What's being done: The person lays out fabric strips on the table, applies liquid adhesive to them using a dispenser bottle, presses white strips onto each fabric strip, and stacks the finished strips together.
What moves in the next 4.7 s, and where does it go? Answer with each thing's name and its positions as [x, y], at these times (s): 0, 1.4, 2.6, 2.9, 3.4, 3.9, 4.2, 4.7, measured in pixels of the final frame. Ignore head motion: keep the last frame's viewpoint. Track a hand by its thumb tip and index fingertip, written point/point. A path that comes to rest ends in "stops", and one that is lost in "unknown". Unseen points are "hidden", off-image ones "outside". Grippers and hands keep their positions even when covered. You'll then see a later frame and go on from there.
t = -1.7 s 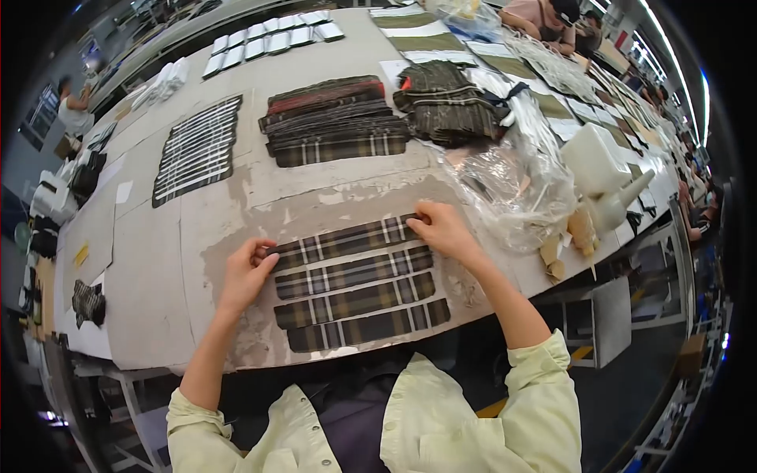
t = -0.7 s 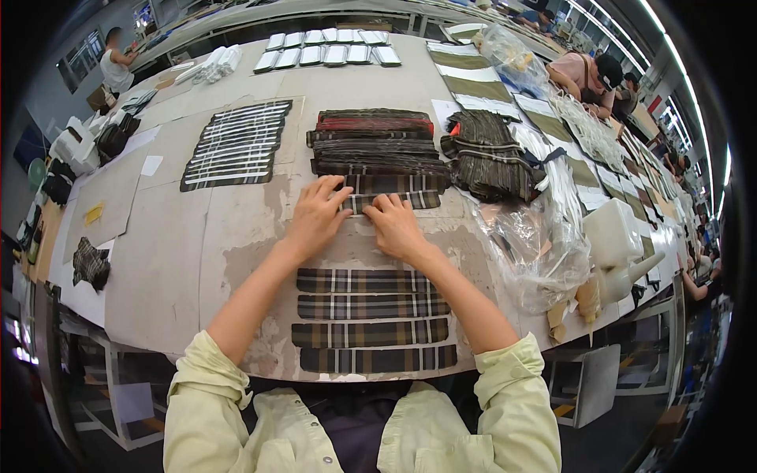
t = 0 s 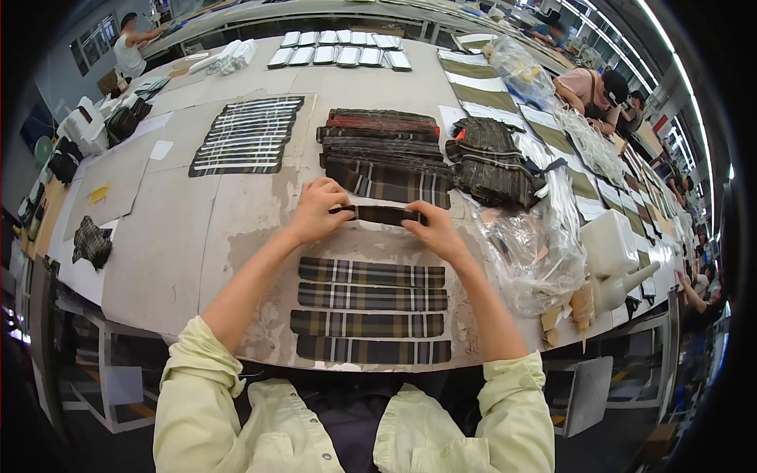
olive plaid fabric strip: [378, 214] [374, 247] stops
dark plaid fabric strip: hidden [383, 178] [371, 201] [374, 205] stops
left hand: [350, 210]/[346, 201] [326, 215]/[313, 225] [348, 194]/[357, 185] [355, 193]/[371, 185] [335, 195]/[335, 187] [349, 187]/[352, 178] stops
right hand: [406, 224]/[405, 213] [422, 224]/[423, 219] [380, 204]/[377, 194] [389, 210]/[393, 203] [427, 207]/[430, 198] [393, 194]/[387, 187] [394, 199]/[388, 194] [421, 197]/[413, 191]

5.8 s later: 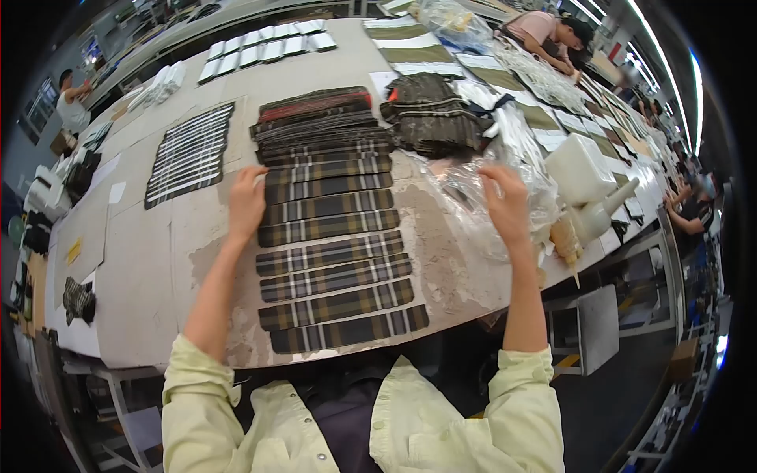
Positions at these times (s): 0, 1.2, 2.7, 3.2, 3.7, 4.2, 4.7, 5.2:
amber glue dispenser bottle: [565, 239] [504, 336] [356, 369] [448, 344] [581, 304] [354, 320] [313, 331] [445, 303]
left hand: [258, 181]/[264, 171] [272, 348]/[268, 348] [282, 365]/[272, 355] [279, 361]/[274, 355] [277, 356]/[272, 354] [263, 351]/[255, 346] [270, 342]/[259, 331] [271, 339]/[262, 330]
right hand: [484, 179]/[482, 172] [495, 365]/[524, 292] [355, 375]/[368, 346] [425, 350]/[459, 322] [596, 311]/[584, 290] [335, 340]/[371, 278] [294, 349]/[315, 301] [422, 311]/[461, 276]

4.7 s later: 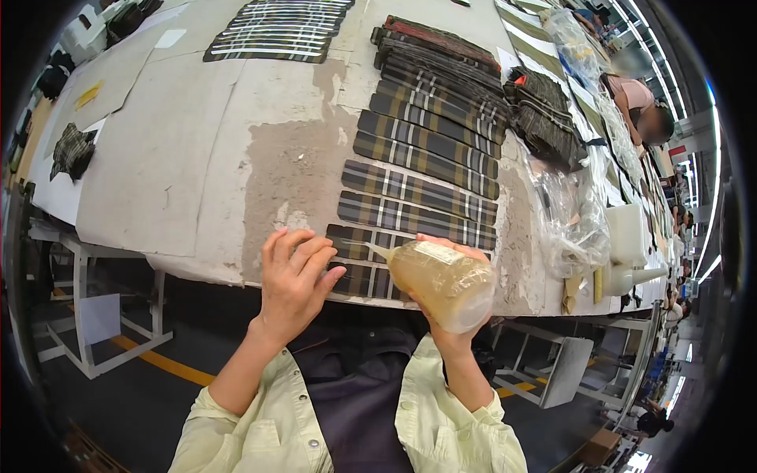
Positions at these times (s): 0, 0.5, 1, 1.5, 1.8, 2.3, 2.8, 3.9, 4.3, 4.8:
amber glue dispenser bottle: [441, 281] [535, 295] [610, 321] [460, 222] [448, 222] [536, 251] [597, 293] [502, 194] [554, 221] [643, 260]
left hand: [337, 271]/[332, 254] [342, 268]/[335, 254] [343, 263]/[337, 251] [341, 228]/[344, 211] [348, 232]/[347, 213] [352, 233]/[350, 215] [354, 228]/[352, 213] [344, 194]/[353, 177] [349, 193]/[357, 178] [348, 177]/[356, 171]
right hand: [402, 296]/[455, 247] [515, 294]/[552, 277] [619, 333]/[614, 306] [428, 235]/[467, 191] [406, 242]/[458, 192] [516, 254]/[544, 239] [612, 298]/[602, 281] [482, 199]/[507, 182] [543, 220]/[559, 208] [654, 273]/[648, 243]

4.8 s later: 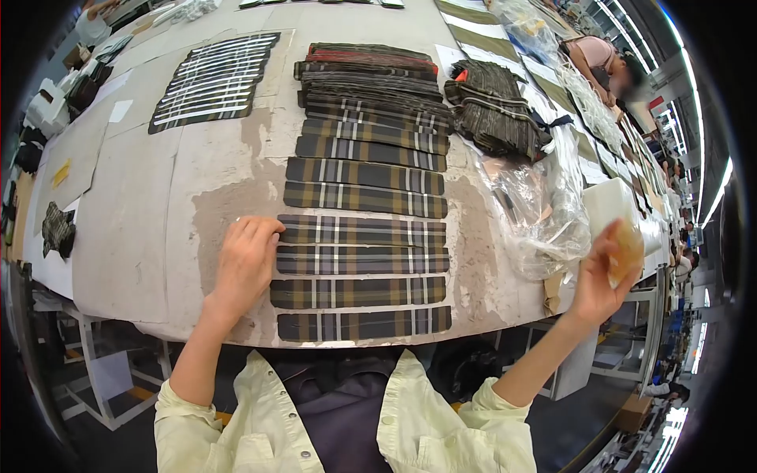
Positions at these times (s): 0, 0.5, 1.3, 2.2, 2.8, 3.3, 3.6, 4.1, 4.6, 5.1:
amber glue dispenser bottle: [623, 252] [345, 161] [472, 182] [466, 128] [347, 122] [466, 146] [500, 161] [636, 158] [349, 90] [409, 102]
left hand: [273, 237]/[279, 230] [272, 216]/[287, 198] [275, 214]/[290, 199] [268, 183]/[281, 173] [273, 188]/[287, 173] [275, 188]/[291, 171] [278, 182]/[292, 173] [271, 169]/[287, 159] [271, 167]/[294, 147] [275, 164]/[296, 148]
right hand: [637, 266]/[628, 231] [316, 187]/[345, 142] [453, 192]/[474, 169] [453, 142]/[467, 117] [321, 139]/[347, 105] [447, 155]/[463, 135] [489, 167]/[498, 153] [650, 168]/[639, 140] [323, 105]/[351, 76] [388, 112]/[408, 89]

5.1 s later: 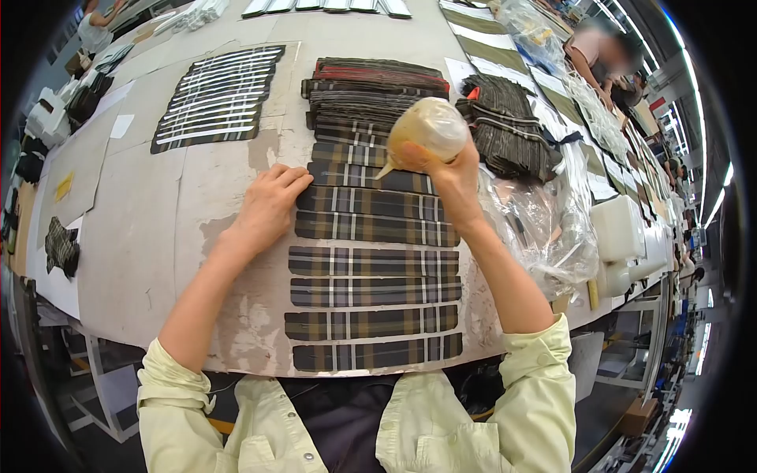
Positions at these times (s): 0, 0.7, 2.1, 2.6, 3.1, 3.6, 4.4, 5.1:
amber glue dispenser bottle: [427, 135] [567, 189] [364, 106] [439, 119] [523, 149] [658, 248] [616, 314] hidden
left hand: [286, 194]/[307, 177] [294, 181]/[310, 173] [310, 161]/[316, 153] [310, 159]/[318, 155] [310, 160]/[320, 156] [306, 158]/[317, 155] [249, 240]/[245, 242] [218, 299]/[216, 292]
right hand: [406, 147]/[426, 120] [535, 172]/[540, 162] [341, 118]/[368, 89] [413, 124]/[434, 104] [485, 146]/[504, 129] [568, 195]/[607, 171] [585, 301]/[600, 293] [584, 168]/[598, 174]

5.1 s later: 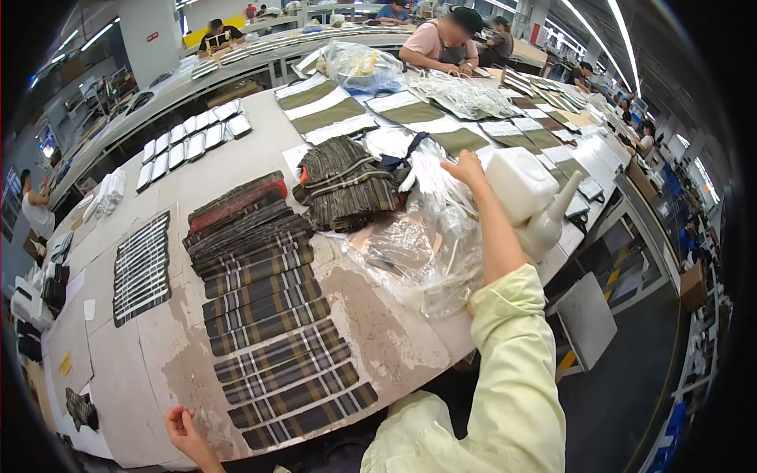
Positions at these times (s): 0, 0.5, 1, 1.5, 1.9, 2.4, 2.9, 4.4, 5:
bundle of white strips: [435, 166] [427, 162] [411, 206] stops
thin white strip: hidden hidden hidden [415, 221] [398, 211] [310, 397] [222, 430] [298, 423] [296, 423]
left hand: [182, 412]/[180, 408] [177, 421]/[175, 417] [184, 421]/[182, 416] [188, 436]/[193, 439] [199, 419]/[198, 411] [299, 396]/[313, 391] [217, 436]/[227, 431] [248, 438]/[246, 439] [247, 438]/[244, 441]
right hand: [440, 161]/[461, 154] [433, 143]/[444, 140] [438, 175]/[437, 177] [418, 203]/[423, 197] [399, 225]/[394, 233] [334, 411]/[340, 423] [393, 266]/[391, 248] [356, 394]/[360, 395] [357, 396]/[360, 398]

